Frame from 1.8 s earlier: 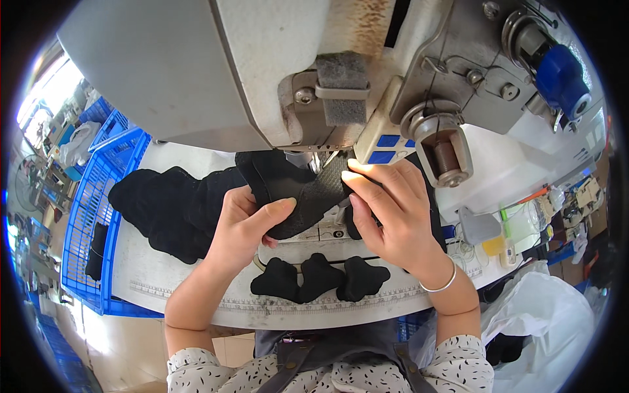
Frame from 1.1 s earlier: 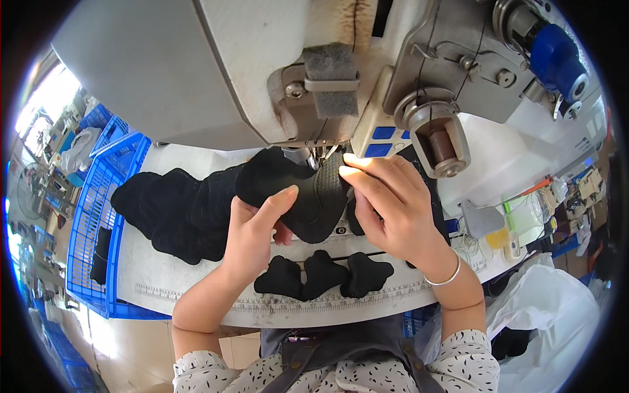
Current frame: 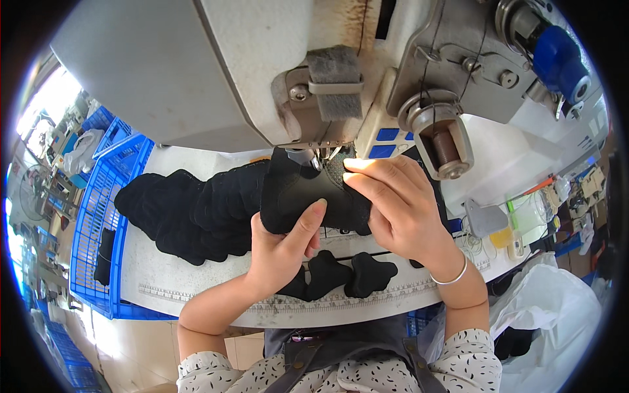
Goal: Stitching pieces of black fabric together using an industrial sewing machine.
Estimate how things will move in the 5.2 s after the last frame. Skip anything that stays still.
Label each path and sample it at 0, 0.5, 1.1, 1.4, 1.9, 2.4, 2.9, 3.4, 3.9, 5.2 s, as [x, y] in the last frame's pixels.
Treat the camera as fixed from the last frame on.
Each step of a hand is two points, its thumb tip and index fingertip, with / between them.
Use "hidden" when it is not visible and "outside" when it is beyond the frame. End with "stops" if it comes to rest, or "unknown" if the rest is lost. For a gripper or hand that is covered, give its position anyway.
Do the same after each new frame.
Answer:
black mesh panel with stitched patch: [313, 194] [308, 191] [305, 190] [213, 159] [245, 198] stops
black mesh fabric panel: hidden hidden hidden [366, 210] [366, 210] [370, 207] [404, 190] [302, 246] [301, 249] [300, 254]
small black three-lobed patch: [295, 284] [295, 284] [295, 284] [295, 284] [295, 284] [295, 284] [265, 282] [304, 287] [295, 286] [300, 289]
left hand: [323, 205]/[325, 218] [313, 198]/[316, 217] [287, 174]/[294, 185] [201, 162]/[206, 168] [251, 202]/[193, 171] [294, 289]/[283, 254] [275, 276]/[268, 264] [331, 284]/[321, 276] [322, 266]/[260, 200] [312, 276]/[320, 270]
right hand: [381, 196]/[357, 176] [376, 200]/[353, 176] [371, 200]/[350, 173] [405, 170]/[389, 154] [388, 198]/[392, 179] [379, 206]/[397, 170] [431, 203]/[437, 197] [354, 280]/[361, 257] [344, 287]/[353, 281] [345, 286]/[355, 281]

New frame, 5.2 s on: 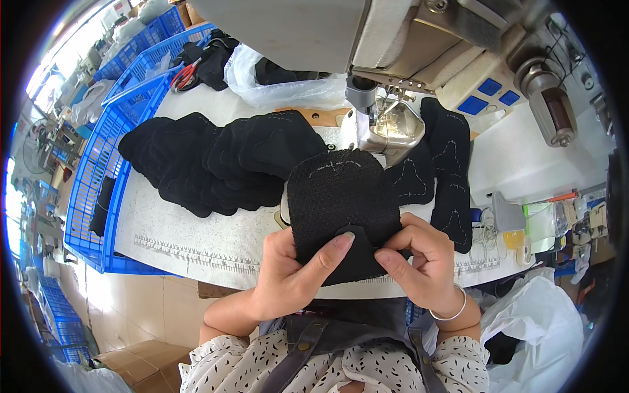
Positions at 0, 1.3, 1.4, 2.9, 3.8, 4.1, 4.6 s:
black mesh fabric panel: [344, 213] [336, 173] [337, 171] [371, 137] [373, 135] [374, 133] [380, 133]
small black three-lobed patch: [350, 257] [330, 207] [331, 205] [358, 144] [363, 143] [361, 138] [368, 135]
left hand: [346, 242]/[353, 237] [318, 169]/[331, 164] [317, 163]/[330, 161] [355, 125]/[352, 114] [358, 154]/[342, 137] [350, 147]/[346, 141] [351, 133]/[344, 130]
right hand: [376, 259]/[386, 254] [371, 206]/[371, 223] [369, 203]/[372, 225] [396, 156]/[397, 182] [397, 160]/[400, 177] [414, 178]/[403, 148] [406, 169]/[400, 147]

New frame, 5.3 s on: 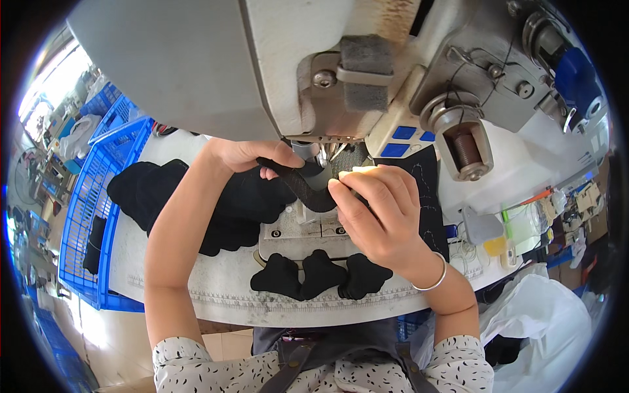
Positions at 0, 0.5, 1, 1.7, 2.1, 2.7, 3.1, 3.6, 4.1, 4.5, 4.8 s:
black mesh fabric panel: [317, 187] [314, 178] [315, 174] [292, 174] [290, 169] [288, 172] [282, 187] [289, 195] [291, 197] [292, 191] [293, 179]
small black three-lobed patch: [314, 178] hidden hidden [282, 159] [282, 160] [283, 161] [293, 184] [304, 190] [308, 193] [307, 185] [306, 173]
left hand: [296, 161]/[295, 156] [298, 151]/[302, 141] [295, 154]/[295, 147] [293, 167]/[291, 168] [292, 170]/[293, 176] [296, 175]/[298, 179] [314, 200]/[314, 176] [306, 206]/[313, 201] [320, 213]/[323, 217] [320, 199]/[321, 204] [308, 184]/[309, 186]
right hand: [349, 204]/[338, 185] [347, 193]/[343, 176] [351, 193]/[347, 176] [356, 197]/[348, 179] [358, 194]/[350, 179] [360, 193]/[350, 178] [364, 198]/[352, 177] [361, 198]/[352, 191] [360, 215]/[356, 209] [359, 209]/[357, 199] [357, 201]/[350, 194]

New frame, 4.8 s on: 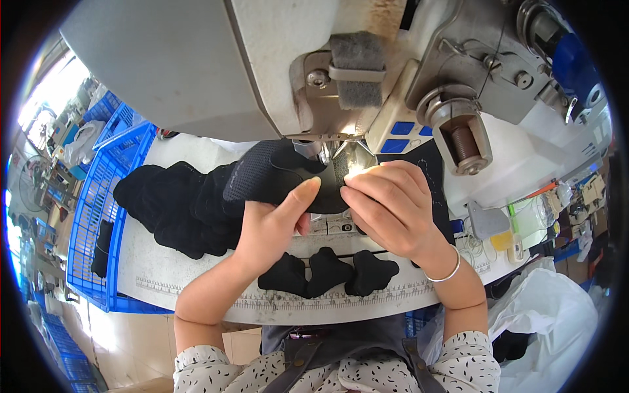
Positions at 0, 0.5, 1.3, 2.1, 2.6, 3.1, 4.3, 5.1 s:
black mesh fabric panel: [295, 178] [288, 164] [271, 183] [296, 202] [304, 206] [325, 206] [321, 196] [325, 184]
small black three-lobed patch: [308, 172] [299, 167] [285, 160] [289, 169] [291, 177] [300, 189] [297, 165] [280, 159]
left hand: [310, 183]/[312, 185] [304, 158]/[310, 181] [314, 170]/[323, 180] [292, 185]/[294, 169] [302, 189]/[307, 181] [327, 204]/[330, 195] [312, 169]/[315, 180] [310, 164]/[311, 164]
right hand: [360, 198]/[352, 191] [358, 188]/[353, 175] [364, 192]/[356, 175] [365, 193]/[353, 176] [366, 194]/[354, 177] [385, 189]/[378, 168] [365, 207]/[351, 182] [376, 171]/[365, 162]

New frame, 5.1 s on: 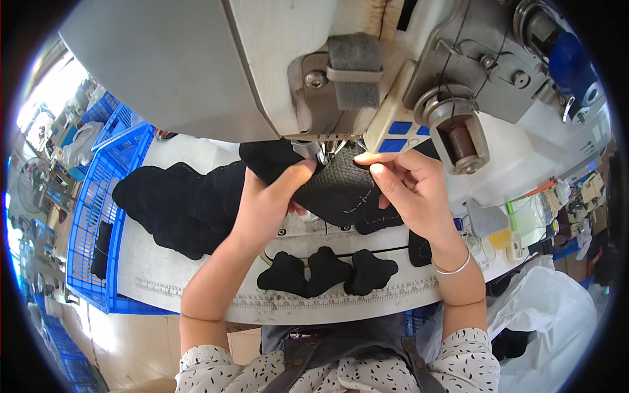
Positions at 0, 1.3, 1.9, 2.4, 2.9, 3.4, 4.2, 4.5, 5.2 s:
black mesh fabric panel: [322, 183] [307, 181] [303, 184] [308, 187] [311, 188] [314, 187] [236, 152] [257, 187] [255, 190]
small black three-lobed patch: [277, 158] [289, 165] [290, 175] [295, 180] [303, 186] [307, 185] [240, 155] [258, 190] [255, 194]
left hand: [307, 164]/[308, 164] [294, 181]/[300, 188] [313, 195]/[321, 204] [316, 193]/[318, 195] [316, 195]/[320, 200] [324, 197]/[328, 201] [224, 148]/[225, 148] [256, 193]/[236, 166] [289, 271]/[279, 248]
right hand: [373, 170]/[362, 161] [370, 182]/[362, 168] [372, 182]/[363, 169] [371, 185]/[360, 169] [380, 187]/[363, 168] [381, 186]/[360, 165] [405, 167]/[392, 152] [421, 185]/[413, 173] [430, 216]/[449, 176]

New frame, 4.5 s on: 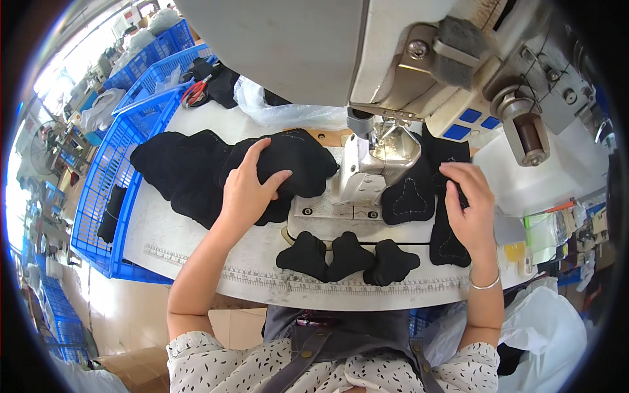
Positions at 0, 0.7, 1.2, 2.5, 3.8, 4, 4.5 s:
black mesh fabric panel: [449, 240] [449, 240] [443, 236] [356, 223] [352, 232] [346, 230] [345, 226]
small black three-lobed patch: [304, 255] [304, 255] [304, 254] [355, 265] [355, 271] [351, 266] [351, 261]
left hand: [287, 169]/[268, 139] [311, 254]/[303, 229] [308, 255]/[305, 231] [351, 249]/[360, 243] [354, 259]/[360, 252] [347, 248]/[356, 243] [335, 233]/[346, 229]
right hand: [454, 183]/[448, 170] [454, 216]/[478, 180] [461, 233]/[478, 201] [383, 265]/[389, 262] [385, 274]/[391, 273] [388, 273]/[393, 270] [386, 267]/[395, 261]

